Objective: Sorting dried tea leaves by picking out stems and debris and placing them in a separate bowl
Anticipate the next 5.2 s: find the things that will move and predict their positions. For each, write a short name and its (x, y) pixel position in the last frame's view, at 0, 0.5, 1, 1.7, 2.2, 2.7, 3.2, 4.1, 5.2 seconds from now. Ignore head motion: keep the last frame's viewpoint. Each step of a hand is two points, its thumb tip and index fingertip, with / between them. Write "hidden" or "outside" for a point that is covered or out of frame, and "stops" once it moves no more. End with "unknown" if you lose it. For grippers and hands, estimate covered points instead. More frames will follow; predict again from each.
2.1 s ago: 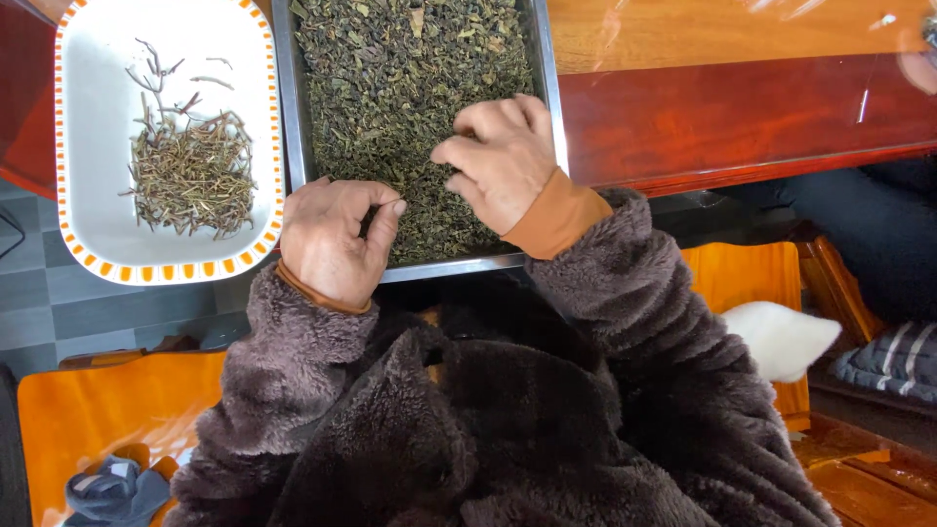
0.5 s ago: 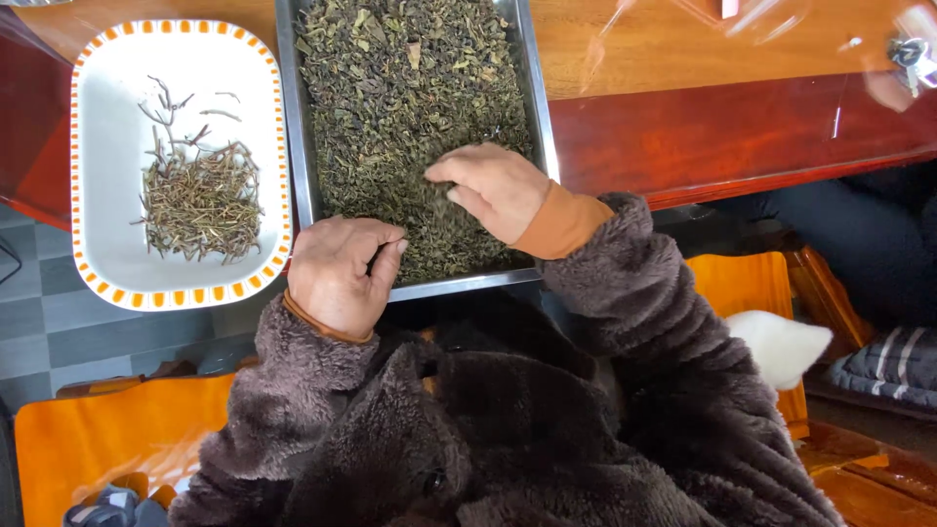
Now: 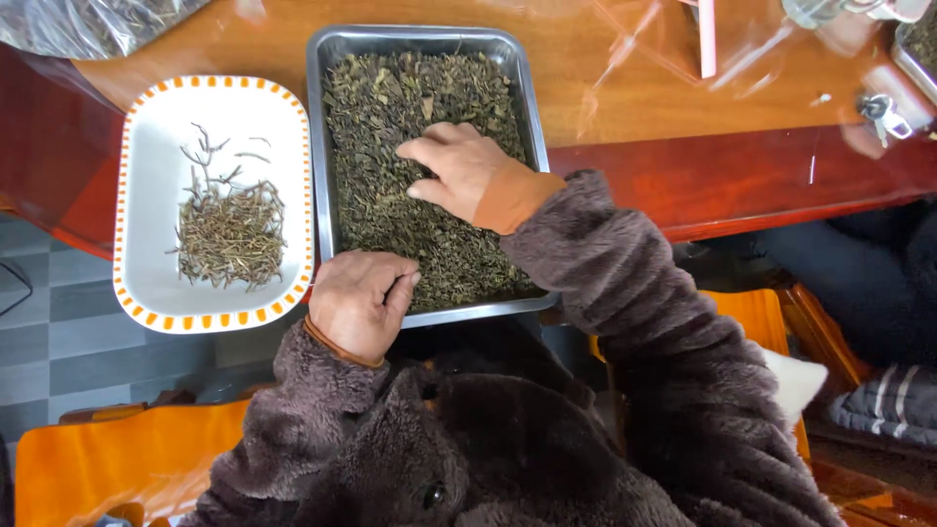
right hand: (410, 188)/(399, 157) (392, 226)/(389, 195) (439, 200)/(439, 195) (463, 171)/(450, 169) (489, 146)/(485, 138) (482, 142)/(467, 147) (505, 195)/(474, 172) (489, 235)/(485, 242) (475, 231)/(476, 230)

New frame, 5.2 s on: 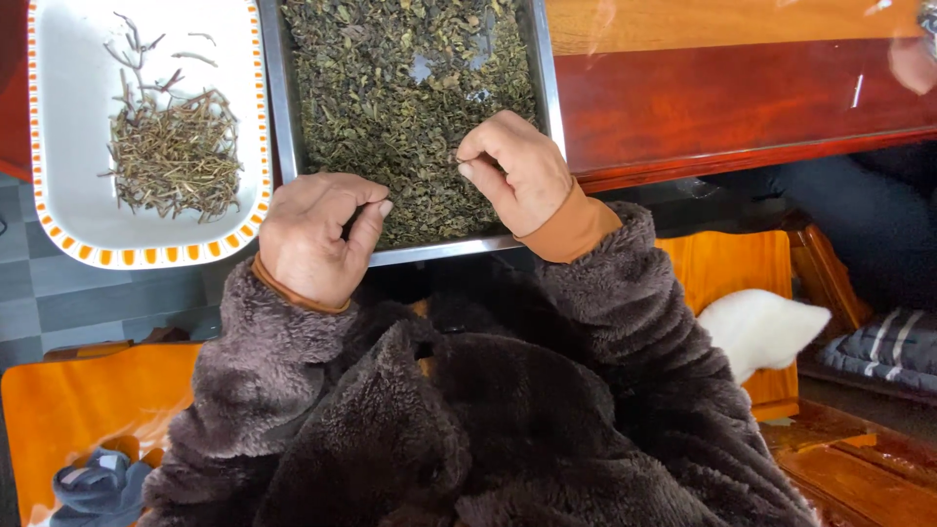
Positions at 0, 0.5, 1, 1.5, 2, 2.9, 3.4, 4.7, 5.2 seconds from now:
small tea stem: (457, 160) (466, 155) (450, 174) (433, 188) (427, 182) hidden hidden hidden hidden
left hand: (383, 196)/(388, 202) (415, 206)/(420, 212) (418, 202)/(424, 202) (430, 194)/(433, 173) (415, 176)/(423, 179) (202, 175)/(181, 170) (348, 223)/(341, 198) (373, 237)/(376, 218) (383, 244)/(382, 221)
right hand: (463, 159)/(464, 158) (474, 151)/(463, 161) (457, 170)/(456, 162) (450, 182)/(445, 181) (445, 179)/(433, 172) (498, 167)/(499, 142) (510, 155)/(507, 118) (481, 177)/(486, 121) (496, 171)/(495, 111)

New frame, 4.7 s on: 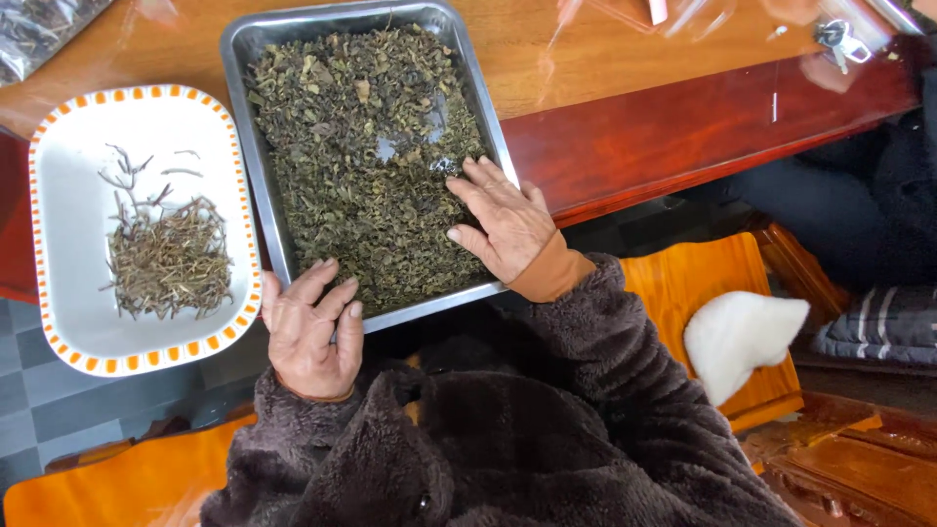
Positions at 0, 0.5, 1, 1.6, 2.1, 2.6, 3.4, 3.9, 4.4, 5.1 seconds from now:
pinch of dried tea leaves: hidden hidden hidden (418, 188) (465, 189) hidden hidden hidden hidden hidden
left hand: (356, 303)/(357, 285) (366, 307)/(363, 287) (397, 324)/(359, 281) (397, 322)/(366, 280) (398, 322)/(369, 280) (400, 330)/(369, 283) (368, 228)/(380, 224) (368, 234)/(370, 240) (384, 240)/(375, 241) (374, 239)/(364, 245)
right hand: (449, 231)/(446, 181) (461, 226)/(452, 173) (468, 235)/(445, 180) (416, 187)/(399, 184) (426, 191)/(433, 198) (421, 168)/(419, 180) (429, 201)/(426, 205) stops

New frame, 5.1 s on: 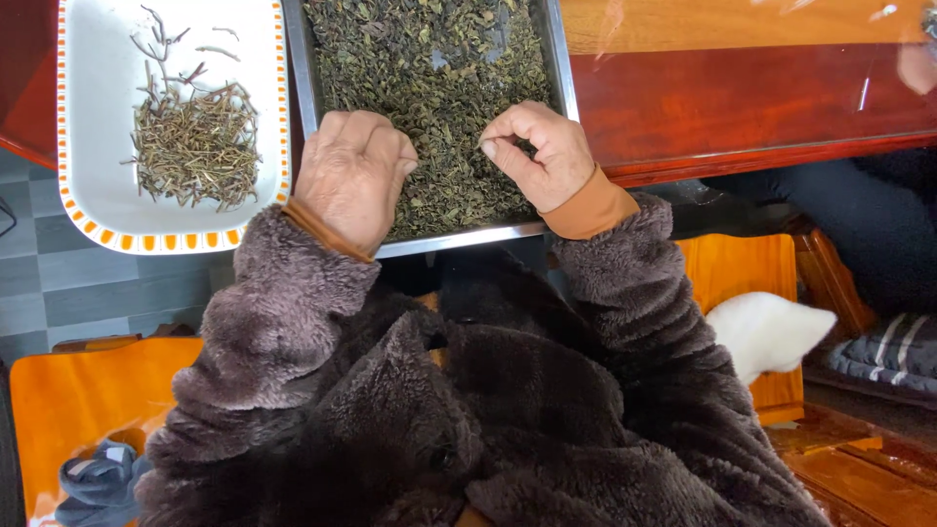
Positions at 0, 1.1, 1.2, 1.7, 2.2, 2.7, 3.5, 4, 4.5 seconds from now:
small tea stem: hidden hidden hidden hidden hidden hidden hidden (468, 134) (446, 162)
left hand: (416, 167)/(406, 171) (233, 140)/(235, 138) (242, 147)/(241, 150) (326, 150)/(331, 154) (450, 175)/(432, 174) (352, 137)/(352, 155) (195, 146)/(173, 123) (355, 153)/(357, 149) (449, 175)/(441, 169)
right hand: (482, 137)/(483, 141) (472, 159)/(463, 141) (465, 151)/(466, 152) (466, 156)/(457, 162) (453, 157)/(457, 166) (463, 146)/(471, 157) (461, 174)/(468, 174) (476, 137)/(477, 145) (455, 151)/(455, 164)

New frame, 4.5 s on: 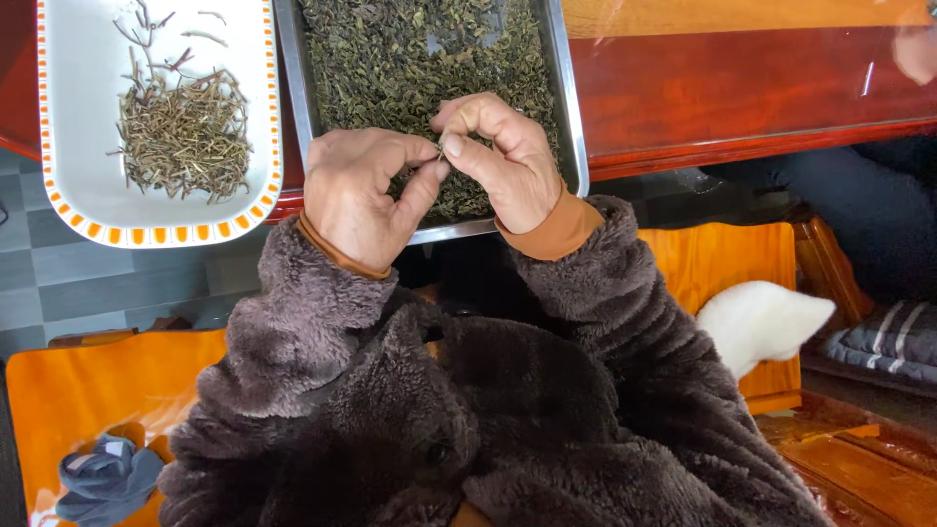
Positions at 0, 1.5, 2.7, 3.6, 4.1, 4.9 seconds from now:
small tea stem: (441, 151) (176, 149) hidden hidden hidden hidden
left hand: (443, 164)/(435, 157) (210, 133)/(186, 120) (378, 147)/(374, 163) (229, 126)/(224, 129) (451, 173)/(436, 164) (161, 114)/(158, 104)
right hand: (449, 139)/(450, 152) (474, 134)/(472, 129) (510, 110)/(505, 108) (501, 127)/(494, 134) (468, 156)/(462, 160) (493, 106)/(490, 106)

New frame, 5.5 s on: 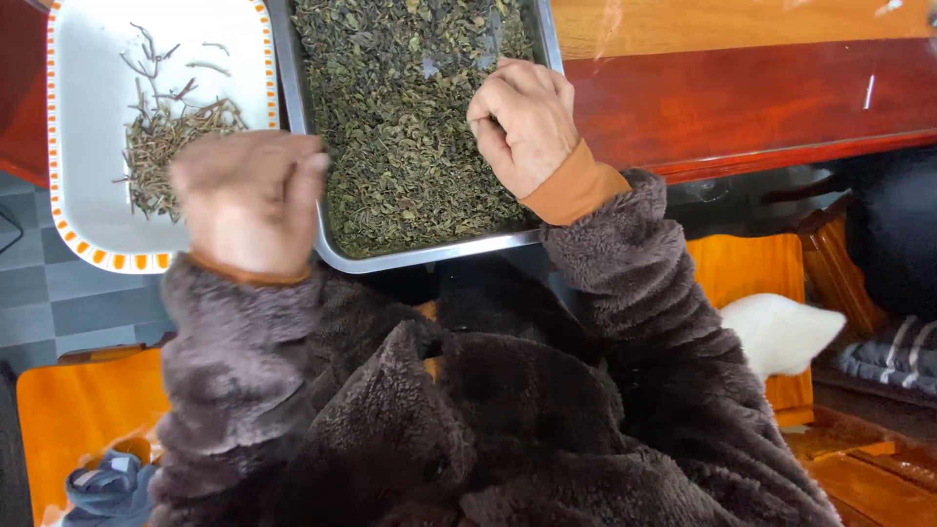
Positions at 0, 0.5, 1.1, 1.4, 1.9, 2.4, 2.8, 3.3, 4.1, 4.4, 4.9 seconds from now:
left hand: (321, 138)/(326, 146) (392, 162)/(385, 138) (383, 181)/(385, 148) (338, 174)/(353, 121) (363, 180)/(367, 143) (424, 181)/(407, 200) (271, 146)/(291, 169) (297, 157)/(293, 187) (414, 269)/(408, 269) (396, 270)/(383, 270) (394, 275)/(384, 280)
right hand: (485, 120)/(479, 129) (462, 164)/(443, 153) (489, 134)/(485, 117) (403, 171)/(401, 162) (405, 141)/(420, 153) (415, 151)/(419, 151) (414, 175)/(424, 155) (438, 183)/(446, 175) (530, 127)/(508, 112) (488, 120)/(482, 125) (383, 166)/(358, 107)

